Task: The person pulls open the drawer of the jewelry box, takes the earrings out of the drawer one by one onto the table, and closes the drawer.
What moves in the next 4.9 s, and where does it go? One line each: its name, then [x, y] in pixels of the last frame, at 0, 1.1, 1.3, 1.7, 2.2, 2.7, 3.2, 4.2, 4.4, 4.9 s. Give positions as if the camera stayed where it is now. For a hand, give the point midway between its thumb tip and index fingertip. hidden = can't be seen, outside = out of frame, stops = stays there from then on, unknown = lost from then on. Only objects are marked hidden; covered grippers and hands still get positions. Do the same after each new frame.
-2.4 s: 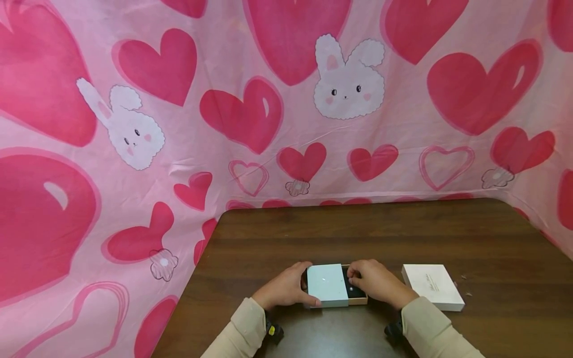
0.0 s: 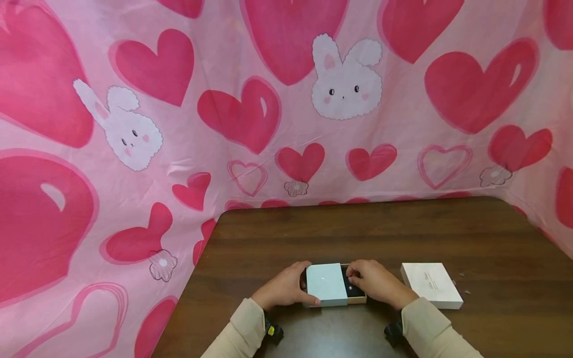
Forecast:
small pearl earring: hidden [349, 277] [350, 274] [351, 272] [355, 268] [362, 265] [367, 264] stops
right hand: [350, 282] [350, 281] [351, 280] [352, 278] [357, 274] [363, 272] [369, 268] [370, 270] stops

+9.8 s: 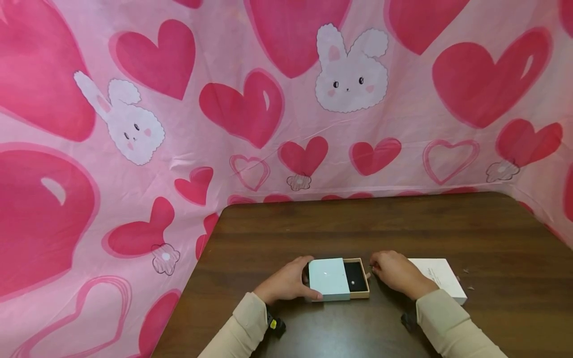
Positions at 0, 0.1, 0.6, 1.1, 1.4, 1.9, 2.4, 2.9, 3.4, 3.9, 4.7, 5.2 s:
right hand: [375, 272] [375, 273] [375, 273] [376, 273] [375, 273] [374, 273] [370, 274] [367, 274] [365, 273] [362, 275] [361, 276] [357, 278]

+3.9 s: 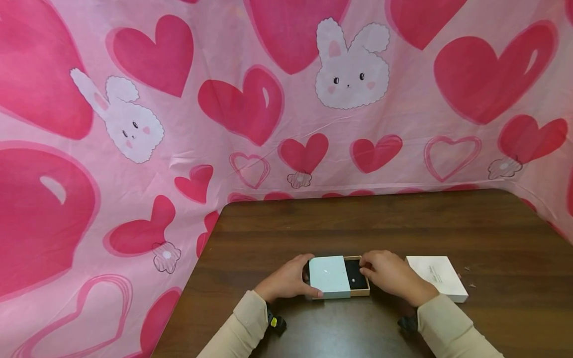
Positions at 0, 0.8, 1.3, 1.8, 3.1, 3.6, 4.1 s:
right hand: [362, 274] [361, 274] [358, 276] [356, 278] [354, 285] stops

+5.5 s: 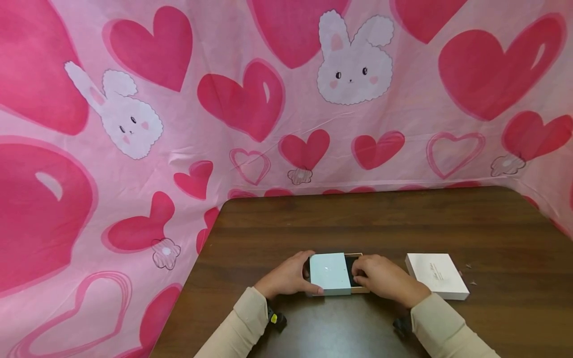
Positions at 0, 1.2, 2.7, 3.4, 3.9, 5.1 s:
small pearl earring: [355, 276] [355, 276] [355, 275] [357, 273] [360, 271] [369, 268]
right hand: [356, 284] [355, 284] [357, 282] [358, 278] [361, 277] [370, 273]

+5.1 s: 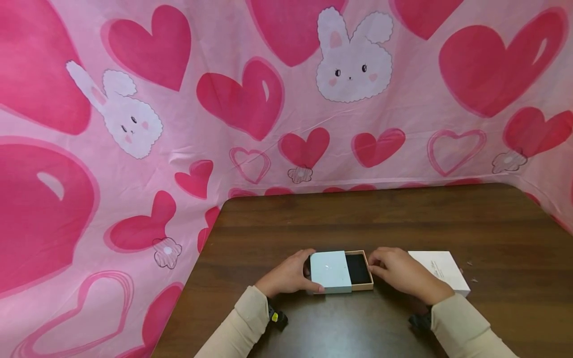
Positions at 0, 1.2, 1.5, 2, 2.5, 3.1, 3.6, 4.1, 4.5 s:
right hand: [370, 271] [376, 273] [380, 274] [380, 276] [380, 277] stops

